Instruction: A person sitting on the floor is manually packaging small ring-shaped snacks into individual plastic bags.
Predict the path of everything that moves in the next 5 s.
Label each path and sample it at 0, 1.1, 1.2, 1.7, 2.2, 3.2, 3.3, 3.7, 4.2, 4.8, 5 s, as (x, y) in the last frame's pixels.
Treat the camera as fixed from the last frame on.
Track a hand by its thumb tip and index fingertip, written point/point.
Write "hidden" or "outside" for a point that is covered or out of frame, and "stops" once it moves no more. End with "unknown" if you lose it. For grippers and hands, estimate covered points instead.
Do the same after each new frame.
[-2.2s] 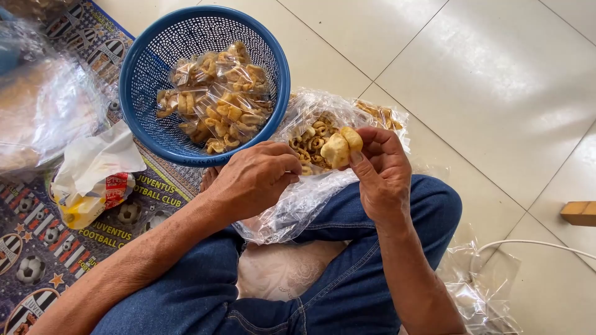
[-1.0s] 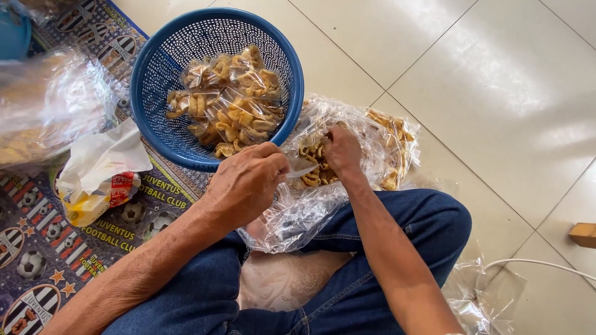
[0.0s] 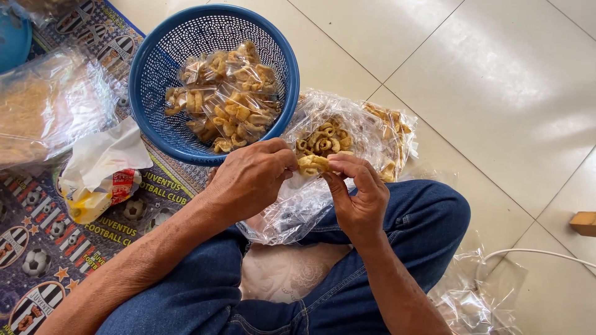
small clear plastic bag: (303, 177) (305, 189) (305, 188) (306, 181) (308, 180) (320, 166) (317, 163) (327, 155) (323, 154) (324, 157) (322, 161)
C-shaped golden snack piece: (313, 165) (304, 197) (304, 196) (304, 189) (301, 193) (313, 183) (309, 181) (317, 174) (313, 174) (302, 183) (300, 182)
left hand: (294, 171)/(297, 172) (313, 182)/(322, 170) (315, 183)/(322, 170) (317, 171)/(320, 161) (320, 163)/(321, 145) (319, 172)/(318, 147) (318, 168)/(317, 143) (312, 159)/(309, 155) (315, 148)/(309, 140) (310, 163)/(306, 147) (310, 161)/(307, 144)
right hand: (324, 171)/(331, 163) (311, 200)/(313, 172) (309, 206)/(312, 170) (314, 182)/(317, 177) (314, 175)/(325, 167) (342, 153)/(338, 141) (320, 166)/(319, 160) (333, 158)/(336, 153) (329, 152)/(337, 149) (315, 171)/(326, 151) (312, 174)/(324, 150)

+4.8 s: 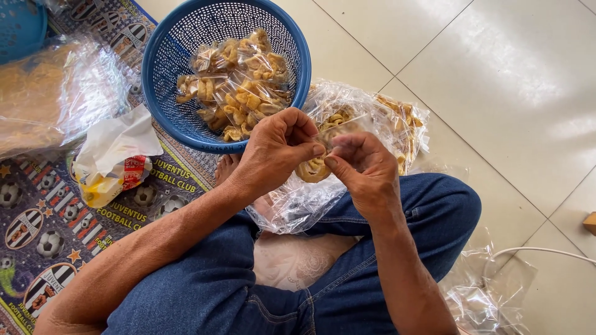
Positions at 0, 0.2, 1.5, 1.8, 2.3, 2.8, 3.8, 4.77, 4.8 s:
small clear plastic bag: (335, 145) (333, 149) (349, 134) (351, 132) (348, 133) (353, 137) (338, 133) stops
C-shaped golden snack piece: (312, 170) (311, 169) (323, 152) (324, 152) (321, 149) (324, 150) (312, 139) (309, 144) (310, 143)
left hand: (321, 150)/(318, 134) (321, 148)/(319, 131) (320, 152)/(317, 129) (319, 148)/(319, 129) (316, 146)/(317, 126) (316, 144)/(320, 125) (308, 135)/(300, 108) (303, 139)/(296, 120) (303, 139)/(296, 119)
right hand: (326, 159)/(337, 139) (323, 162)/(335, 138) (382, 140)/(380, 142) (389, 139)/(399, 129) (388, 132)/(393, 128) (420, 128)/(410, 126) (369, 144)/(360, 146) (322, 125)/(326, 126) (323, 126)/(326, 126)

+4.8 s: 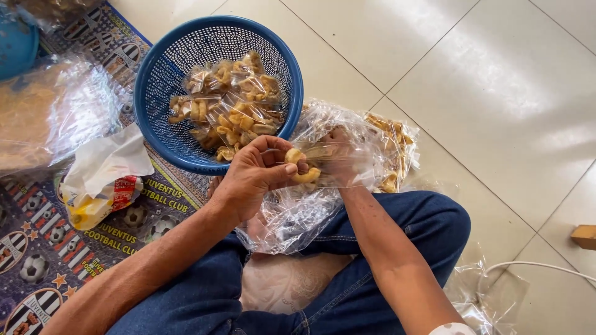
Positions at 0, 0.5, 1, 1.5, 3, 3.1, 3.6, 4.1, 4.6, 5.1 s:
small clear plastic bag: (331, 163) (328, 161) (322, 158) (333, 165) (325, 171) (324, 171) (315, 173) (308, 178) (314, 179) (314, 168)
C-shaped golden snack piece: (305, 170) (300, 167) (293, 165) (299, 172) (295, 168) (294, 168) (283, 170) (277, 174) (283, 178) (279, 170)
long curved golden snack piece: hidden hidden hidden (402, 164) (322, 167) (321, 168) (302, 173) (296, 180) (304, 184) (303, 174)
left hand: (298, 166)/(291, 147) (294, 162)/(287, 144) (285, 160)/(279, 142) (294, 168)/(289, 146) (296, 169)/(287, 151) (295, 165)/(286, 149) (290, 153)/(286, 144) (292, 155)/(284, 140) (297, 168)/(287, 149) (291, 158)/(279, 141)
right hand: (317, 146)/(320, 146) (328, 145)/(330, 146) (337, 149)/(341, 140) (419, 173)/(432, 173) (332, 181)/(345, 179) (332, 183)/(344, 179) (329, 190)/(317, 178) (335, 211)/(315, 183) (338, 198)/(324, 183) (382, 139)/(372, 138)

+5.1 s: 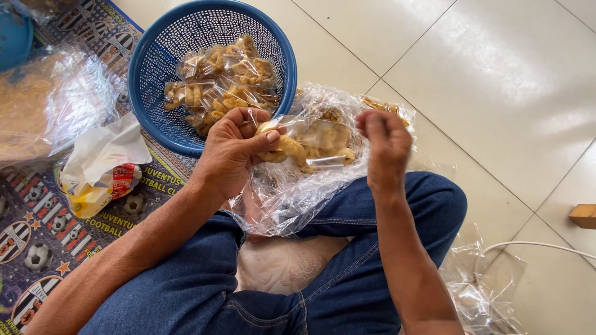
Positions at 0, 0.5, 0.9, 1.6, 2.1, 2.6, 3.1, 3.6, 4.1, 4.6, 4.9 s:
small clear plastic bag: (304, 142) (297, 131) (295, 139) (299, 138) (303, 146) (300, 146) (298, 137) (296, 143) stops
curled golden snack ring: hidden hidden hidden (356, 152) (331, 154) (316, 142) (305, 129) (306, 132) (302, 132) (296, 128) (300, 131)
left hand: (279, 132)/(269, 117) (269, 123)/(257, 109) (274, 130)/(262, 114) (274, 131)/(261, 114) (285, 141)/(269, 113) (283, 141)/(270, 116) (272, 130)/(257, 109) (282, 139)/(265, 112) (283, 142)/(269, 114) (286, 146)/(274, 121) (286, 143)/(279, 116)
right hand: (373, 114)/(363, 114) (309, 120)/(305, 124) (304, 123)/(308, 125) (366, 154)/(376, 144) (339, 156)/(350, 150) (325, 142)/(333, 150) (321, 171)/(319, 139) (301, 159)/(313, 135) (306, 158)/(309, 136) (303, 159)/(299, 137) (302, 158)/(301, 131)

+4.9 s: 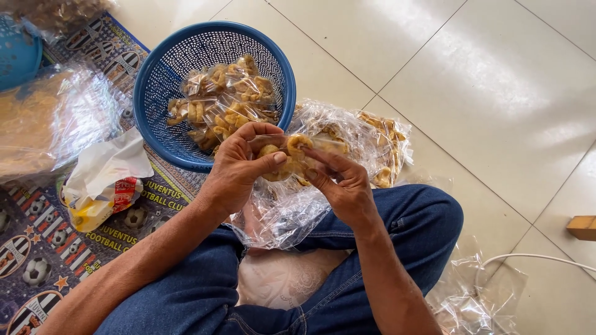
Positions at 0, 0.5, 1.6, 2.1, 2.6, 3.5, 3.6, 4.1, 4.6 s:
small clear plastic bag: (296, 159) (296, 164) (286, 151) (284, 154) (279, 152) (281, 158) (284, 157) (293, 159) (290, 164)
C-shaped golden snack piece: (271, 164) (271, 171) (258, 163) (258, 165) (254, 165) (256, 169) (258, 168) (263, 170) (262, 172)
long curved golden snack piece: (292, 167) (290, 174) (279, 159) (282, 164) (279, 164) (281, 167) (282, 167) (288, 172) (284, 173)
curled golden snack ring: (299, 145) (293, 155) (268, 139) (271, 143) (266, 143) (269, 146) (269, 146) (276, 150) (278, 153)
small round golden snack ring: hidden hidden hidden hidden hidden hidden (327, 136) (334, 160) (307, 173)
left hand: (285, 156)/(279, 131) (292, 168)/(288, 137) (270, 145)/(261, 125) (275, 151)/(264, 130) (270, 149)/(260, 128) (273, 155)/(263, 132) (275, 156)/(265, 134) (280, 161)/(270, 134) (280, 162)/(273, 137)
right hand: (301, 171)/(300, 145) (299, 176)/(297, 158) (314, 151)/(316, 151) (296, 155)/(298, 157) (309, 148)/(310, 144) (308, 146)/(310, 135) (331, 141)/(330, 134) (342, 163)/(340, 156) (321, 172)/(321, 163)

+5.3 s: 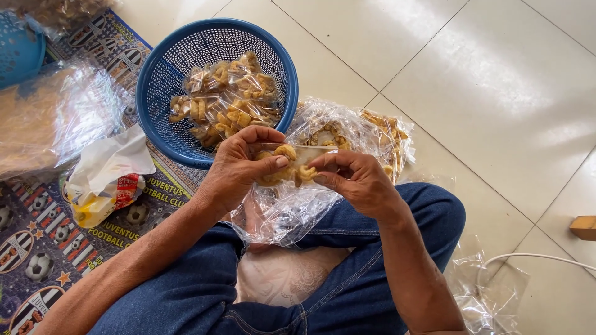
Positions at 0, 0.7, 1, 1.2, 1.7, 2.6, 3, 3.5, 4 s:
small clear plastic bag: (296, 165) (296, 166) (298, 166) (299, 171) (297, 169) (296, 170) (294, 166) (293, 160) (286, 158)
long curved golden snack piece: (290, 174) (290, 176) (290, 175) (291, 179) (290, 176) (290, 176) (287, 174) (283, 170) (277, 168)
curled golden snack ring: (286, 154) (287, 154) (287, 155) (289, 159) (288, 158) (287, 158) (285, 155) (280, 150) (274, 148)
left hand: (288, 162)/(281, 139) (289, 163)/(283, 141) (289, 163)/(282, 140) (290, 167)/(284, 142) (290, 164)/(283, 141) (289, 162)/(280, 140) (288, 160)/(279, 140) (283, 154)/(276, 135) (278, 150)/(268, 131)
right hand: (312, 176)/(309, 166) (317, 175)/(316, 159) (322, 173)/(335, 146) (312, 190)/(310, 154) (306, 178)/(308, 160) (308, 175)/(303, 163) (314, 172)/(311, 161) (315, 146)/(315, 149) (298, 162)/(298, 163)

